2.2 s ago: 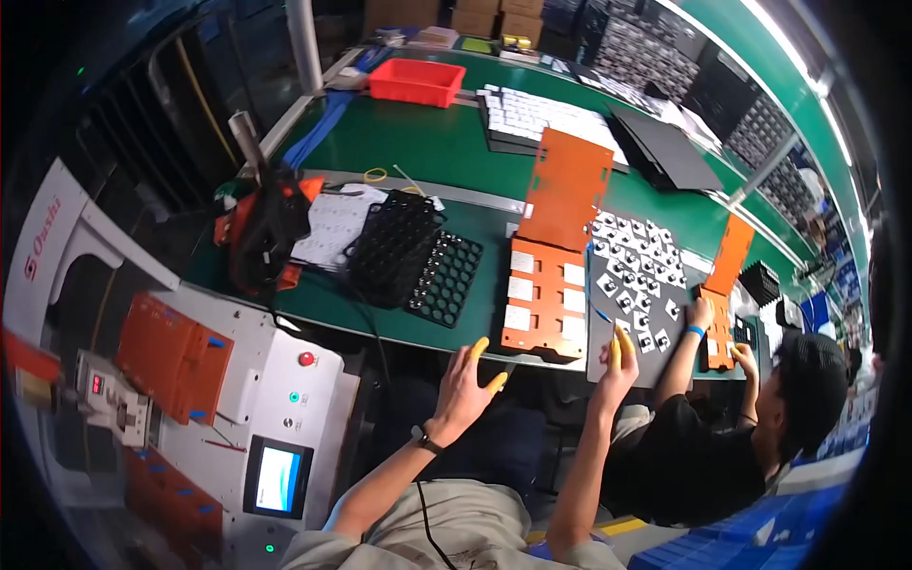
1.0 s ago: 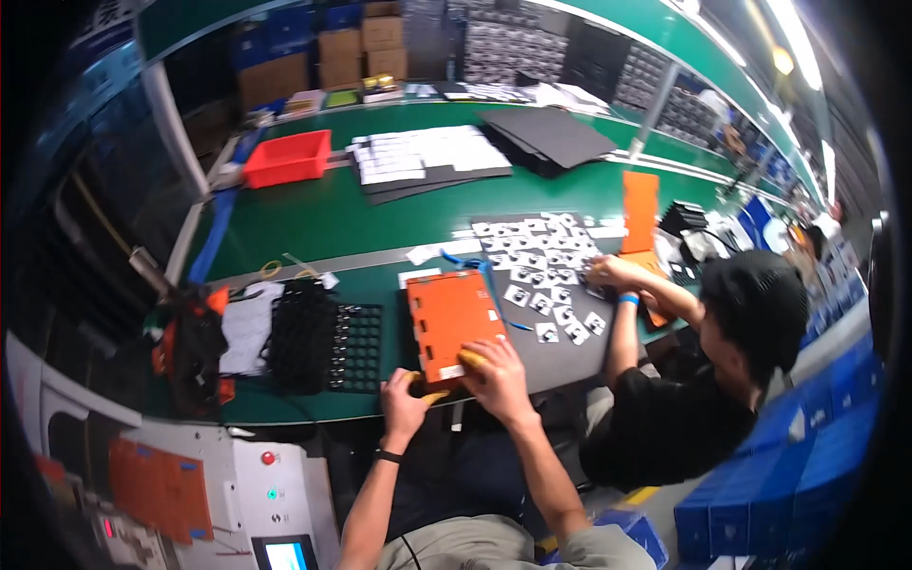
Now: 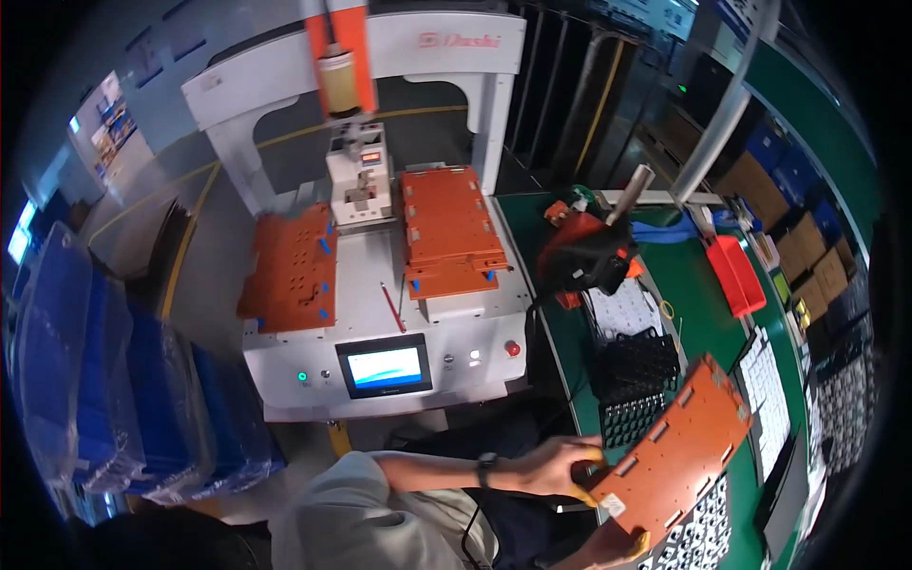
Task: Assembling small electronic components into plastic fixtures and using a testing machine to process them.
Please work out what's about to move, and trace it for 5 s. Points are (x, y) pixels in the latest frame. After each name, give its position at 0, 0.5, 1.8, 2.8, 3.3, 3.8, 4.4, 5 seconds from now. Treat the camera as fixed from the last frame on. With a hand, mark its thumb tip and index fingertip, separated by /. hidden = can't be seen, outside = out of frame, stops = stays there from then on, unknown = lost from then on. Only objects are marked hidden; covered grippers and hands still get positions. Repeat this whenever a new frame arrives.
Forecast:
orange hinged fixture: (674, 453) (310, 310) (294, 242) (299, 250) stops
orange hinged fixture: (449, 217) (449, 217) (449, 217) (449, 217) (449, 217) (455, 228) (450, 235) (658, 388)
left hand: (592, 506)/(599, 469) (266, 403)/(262, 377) (289, 309)/(257, 282) (337, 395)/(308, 376) (341, 390)/(313, 376) (381, 385)/(352, 365) (399, 266)/(422, 248) (551, 432)/(599, 395)
right hand: (648, 537)/(656, 508) (364, 362)/(349, 340) (293, 254)/(293, 253) (463, 370)/(451, 364) (483, 391)/(471, 381) (476, 276)/(470, 241) (446, 280)/(450, 254) (586, 451)/(624, 425)

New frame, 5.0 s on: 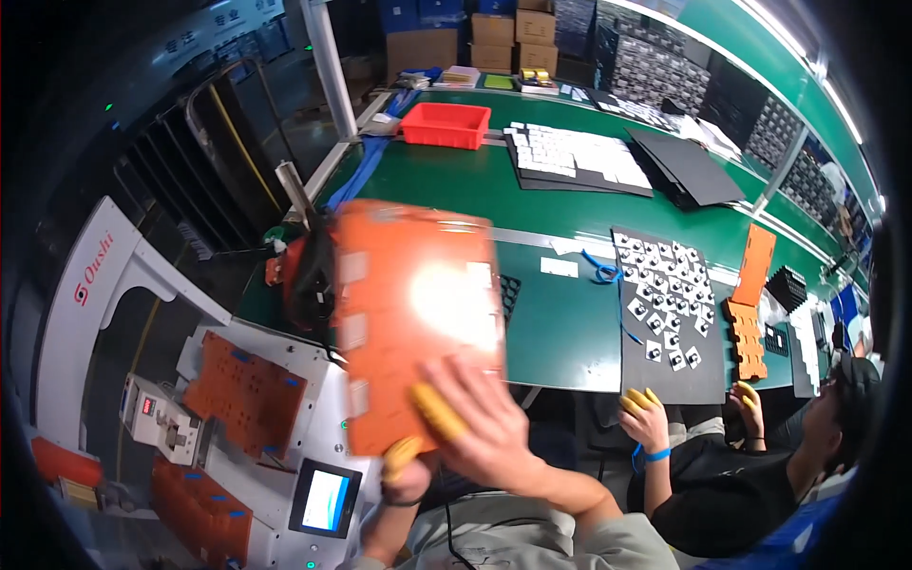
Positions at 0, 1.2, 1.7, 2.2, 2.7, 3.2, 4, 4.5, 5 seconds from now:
orange hinged fixture: (418, 325) (563, 339) (558, 330) (555, 328) (547, 330) (518, 332) (502, 314) (500, 313) (491, 309)
left hand: (390, 454)/(392, 382) (528, 381)/(524, 363) (525, 384)/(513, 364) (518, 380)/(507, 356) (510, 381)/(499, 361) (482, 371)/(477, 358) (462, 364)/(453, 349) stops
right hand: (437, 425)/(422, 387) (562, 393)/(554, 363) (554, 380)/(557, 354) (549, 375)/(552, 351) (540, 377)/(543, 355) (511, 366)/(511, 347) (540, 256)/(543, 255) (537, 251)/(538, 247) (527, 244)/(530, 242)

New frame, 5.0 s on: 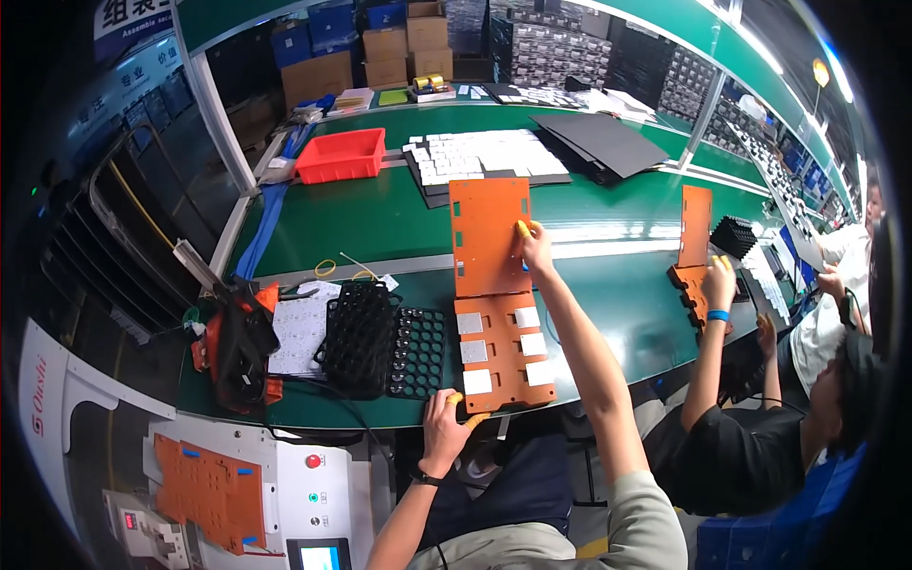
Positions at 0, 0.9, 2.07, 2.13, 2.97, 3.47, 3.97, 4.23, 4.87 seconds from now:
black foam sheet: (601, 142) (601, 142) (589, 151) (595, 147) (662, 215) (617, 299) (595, 317) (610, 311) (615, 305)
left hand: (485, 414)/(464, 397) (484, 414)/(460, 394) (473, 438)/(450, 419) (472, 439)/(450, 421) (481, 419)/(455, 399) (475, 419)/(451, 398) (468, 420)/(441, 401) (480, 419)/(454, 399) (483, 421)/(461, 399)
right hand: (520, 220)/(521, 220) (601, 191)/(585, 190) (622, 179)/(625, 183) (623, 175)/(621, 179) (749, 246)/(758, 254) (712, 345)/(705, 343) (660, 372)/(676, 376) (590, 384)/(607, 358) (612, 368)/(616, 356)

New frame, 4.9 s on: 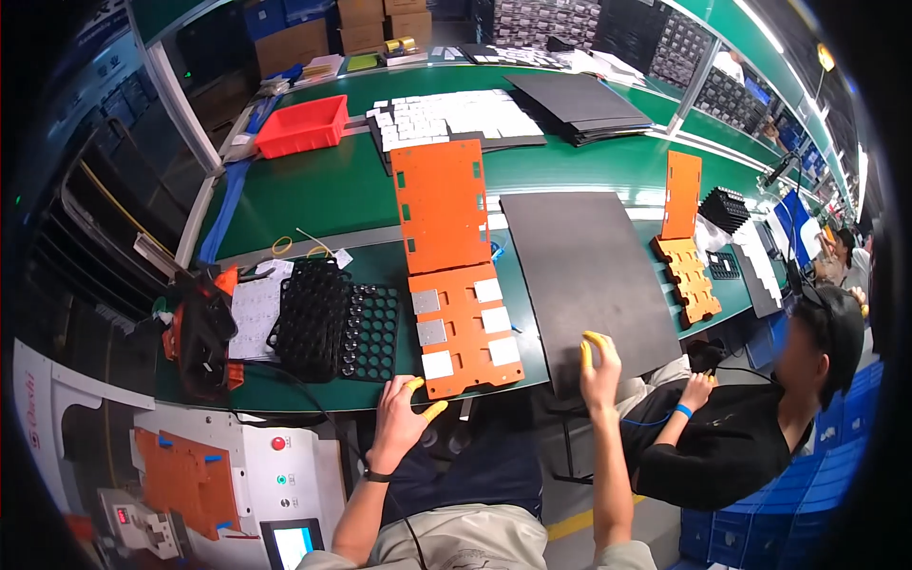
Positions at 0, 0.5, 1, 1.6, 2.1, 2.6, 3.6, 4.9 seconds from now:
small square metal component: (426, 301) (426, 303) (425, 301) (439, 281) (502, 242) (557, 209) stops
small square metal component: (487, 291) (486, 291) (487, 290) (508, 264) (554, 239) (595, 216) stops
small square metal component: (432, 332) (432, 332) (432, 332) (432, 332) (494, 274) (539, 231) (567, 234) (567, 234)
small square metal component: (494, 319) (494, 319) (494, 319) (522, 293) hidden hidden (614, 247) (614, 247)
small square metal component: (437, 365) (437, 365) (437, 365) (437, 365) hidden hidden (448, 372) (614, 308)
small square metal component: (503, 351) (503, 351) (503, 351) (503, 351) (503, 351) (503, 351) (514, 354) (647, 314)
left hand: (441, 402)/(418, 380) (421, 303)/(405, 310) (410, 295)/(406, 301) (425, 282)/(425, 278) (541, 204)/(539, 194) (560, 227)/(557, 224) (421, 355)/(414, 363) (565, 318)/(565, 312)
right hand: (580, 346)/(584, 333) (491, 286)/(504, 284) (498, 285)/(496, 279) (520, 256)/(521, 265) (600, 210)/(604, 209) (576, 235)/(581, 232) (504, 337)/(513, 343) (601, 321)/(607, 316)

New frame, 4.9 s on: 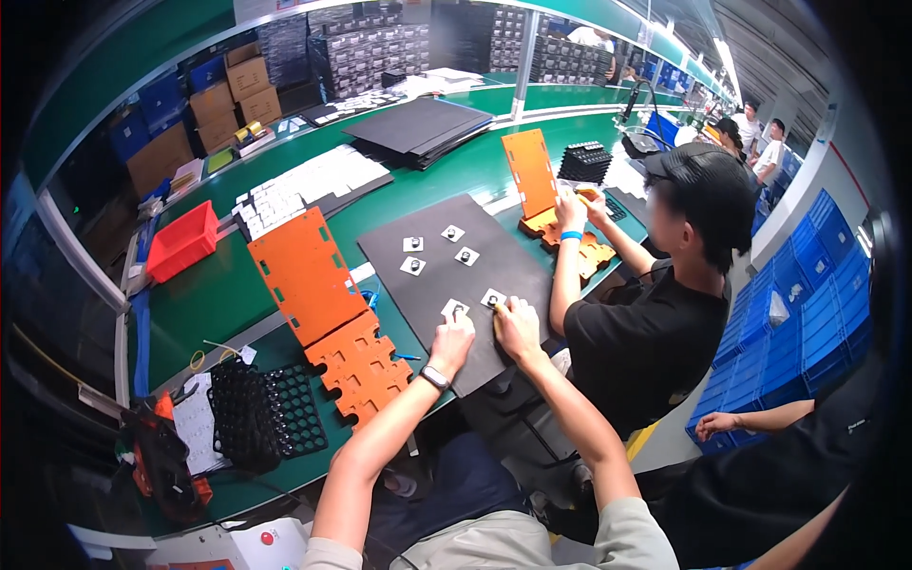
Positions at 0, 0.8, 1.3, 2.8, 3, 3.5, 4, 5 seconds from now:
small square metal component: (455, 309) (407, 290) (407, 290) (407, 290) (407, 290) (407, 290) (407, 290) hidden
small square metal component: (493, 299) (436, 282) (436, 282) (436, 282) (436, 282) (436, 282) (436, 282) hidden
left hand: (461, 327)/(458, 321) (478, 328)/(455, 299) unknown
right hand: (495, 315)/(499, 308) (481, 316)/(490, 290) unknown

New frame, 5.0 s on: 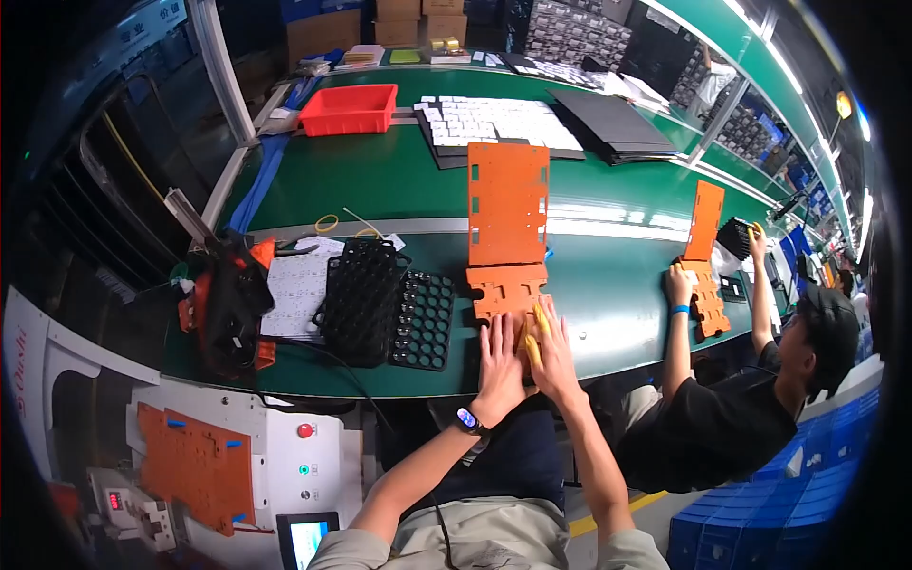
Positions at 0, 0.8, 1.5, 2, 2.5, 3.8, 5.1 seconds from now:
stack of black perforated trays: (361, 301) (361, 301) (361, 301) (361, 301) (361, 282) (362, 292) (360, 304)
left hand: (541, 380)/(525, 322) (521, 388)/(509, 340) (496, 381)/(464, 343) (473, 364)/(446, 326) (383, 320)/(333, 282) (379, 321)/(324, 291) (525, 384)/(474, 333)
right hand: (531, 339)/(537, 307) (512, 326)/(521, 298) (487, 346)/(492, 310) (491, 304)/(493, 277) (384, 266)/(387, 252) (539, 298)/(552, 271) (553, 344)/(555, 320)

